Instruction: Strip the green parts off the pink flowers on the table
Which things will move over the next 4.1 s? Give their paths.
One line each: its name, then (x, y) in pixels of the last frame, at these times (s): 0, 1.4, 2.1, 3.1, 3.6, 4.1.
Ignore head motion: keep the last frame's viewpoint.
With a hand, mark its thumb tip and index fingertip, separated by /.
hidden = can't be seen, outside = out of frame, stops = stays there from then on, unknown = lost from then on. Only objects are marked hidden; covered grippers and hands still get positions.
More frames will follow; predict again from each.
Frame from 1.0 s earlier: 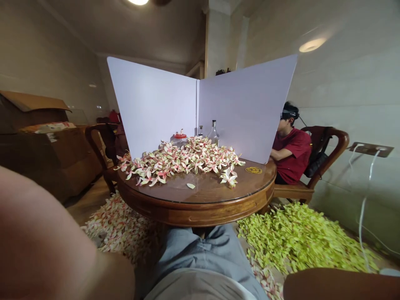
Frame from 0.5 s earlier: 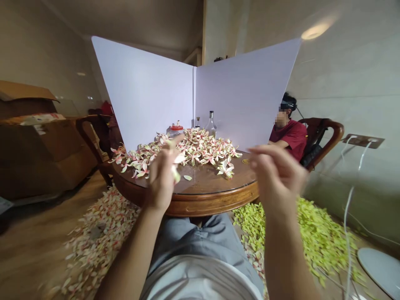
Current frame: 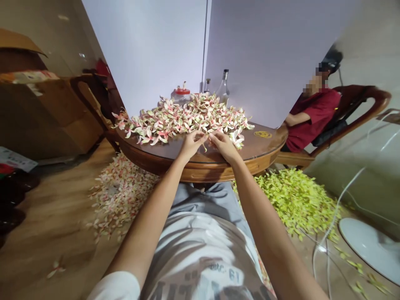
pink and white flower sprig: (205, 139) (209, 143) (197, 138) (207, 144) (195, 140) (200, 140)
left hand: (209, 137)/(206, 137) (209, 142)/(208, 141) (197, 131)/(196, 133) (212, 142)/(210, 141) (195, 132)/(196, 137) (201, 134)/(199, 136)
right hand: (209, 135)/(209, 141) (209, 141)/(209, 143) (240, 129)/(240, 129) (209, 139)/(211, 141) (223, 132)/(222, 138) (236, 130)/(240, 132)

